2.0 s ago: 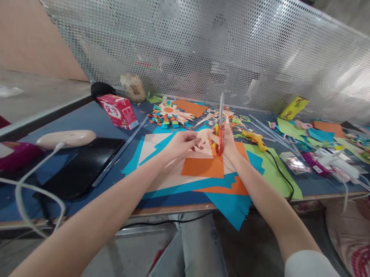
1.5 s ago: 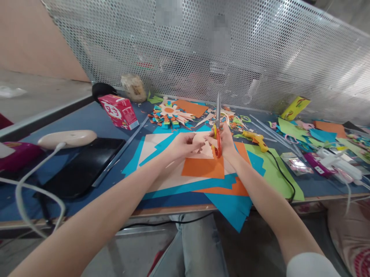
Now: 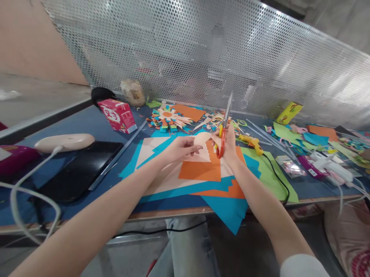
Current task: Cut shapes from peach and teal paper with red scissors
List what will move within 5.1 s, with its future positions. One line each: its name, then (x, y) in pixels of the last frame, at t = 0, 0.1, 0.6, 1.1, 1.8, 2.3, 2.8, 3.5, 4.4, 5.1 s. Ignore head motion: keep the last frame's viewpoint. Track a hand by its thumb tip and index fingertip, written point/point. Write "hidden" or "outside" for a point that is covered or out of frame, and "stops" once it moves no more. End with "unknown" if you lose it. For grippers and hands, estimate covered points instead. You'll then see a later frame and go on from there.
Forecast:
red-handled scissors: (224, 129) (224, 131) (220, 132) (221, 135) (222, 139) (216, 150) (216, 153) stops
peach paper semicircle: (203, 138) (202, 138) (200, 136) (198, 131) (207, 139) (187, 119) (185, 118) (188, 122) stops
left hand: (206, 149)/(195, 152) (205, 148)/(193, 150) (202, 141)/(193, 145) (200, 138)/(195, 134) (208, 145)/(204, 148) (194, 126)/(187, 130) (191, 125)/(184, 129) (196, 128)/(189, 135) stops

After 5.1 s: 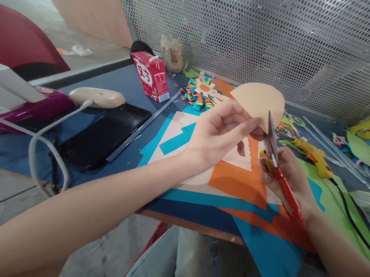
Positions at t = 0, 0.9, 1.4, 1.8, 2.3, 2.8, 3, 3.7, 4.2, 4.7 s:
peach paper semicircle: (260, 103) (259, 103) (258, 104) (256, 107) (251, 110) (250, 118) (253, 127) (258, 134) (254, 116) (250, 103)
left hand: (275, 120)/(247, 124) (273, 120)/(251, 121) (277, 119)/(249, 125) (276, 121)/(252, 127) (271, 125)/(259, 135) (266, 131)/(262, 138) (267, 136)/(263, 139) (278, 143)/(265, 149) (270, 120)/(245, 121) (262, 111)/(242, 98)

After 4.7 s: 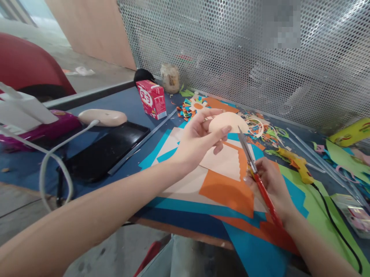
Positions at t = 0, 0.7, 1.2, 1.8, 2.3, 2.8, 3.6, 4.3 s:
peach paper semicircle: (229, 122) (223, 118) (227, 121) (227, 121) (227, 121) (226, 121) (225, 128) (231, 135)
left hand: (237, 129)/(224, 118) (228, 126)/(221, 104) (232, 129)/(221, 111) (234, 129)/(220, 113) (233, 130)/(218, 117) (233, 130)/(219, 117) (235, 135)/(223, 122) (239, 142)/(229, 130)

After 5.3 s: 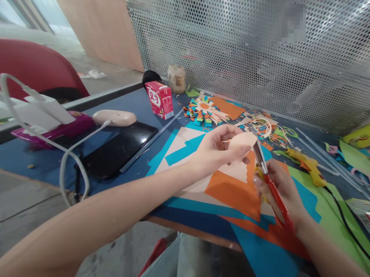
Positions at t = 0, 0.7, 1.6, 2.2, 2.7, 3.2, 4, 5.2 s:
peach paper semicircle: (242, 141) (234, 125) (242, 111) (247, 116) (247, 120) (248, 121) (247, 122) (240, 137)
left hand: (255, 148)/(242, 140) (236, 130)/(232, 121) (237, 123)/(223, 99) (246, 131)/(228, 117) (246, 135)/(229, 125) (247, 134)/(229, 127) (246, 136)/(231, 129) (252, 146)/(238, 138)

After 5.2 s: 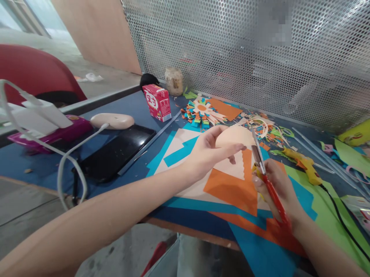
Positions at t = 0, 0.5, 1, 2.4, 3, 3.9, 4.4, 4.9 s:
peach paper semicircle: (236, 137) (240, 142) (243, 147) (229, 121) (234, 123) stops
left hand: (247, 146)/(234, 138) (251, 153)/(247, 149) (257, 156)/(251, 160) (236, 128)/(225, 129) (243, 135)/(229, 128) (246, 137)/(234, 126) stops

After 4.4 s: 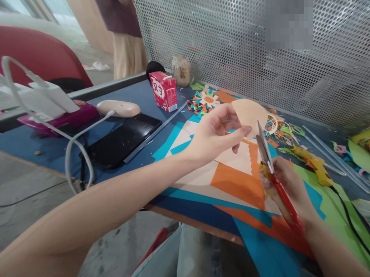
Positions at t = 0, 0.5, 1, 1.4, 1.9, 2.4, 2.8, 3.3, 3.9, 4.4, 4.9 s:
peach paper semicircle: (251, 115) (251, 114) (251, 116) (249, 117) (245, 122) (244, 125) (246, 130) (251, 135) (241, 122) (246, 107) (248, 106)
left hand: (261, 131)/(247, 120) (260, 129)/(248, 119) (261, 130)/(247, 121) (259, 134)/(244, 125) (257, 134)/(246, 122) (261, 135)/(247, 124) (260, 136)/(248, 130) (265, 140)/(251, 137) (250, 128)/(241, 119) (248, 119)/(231, 109) (256, 118)/(234, 115)

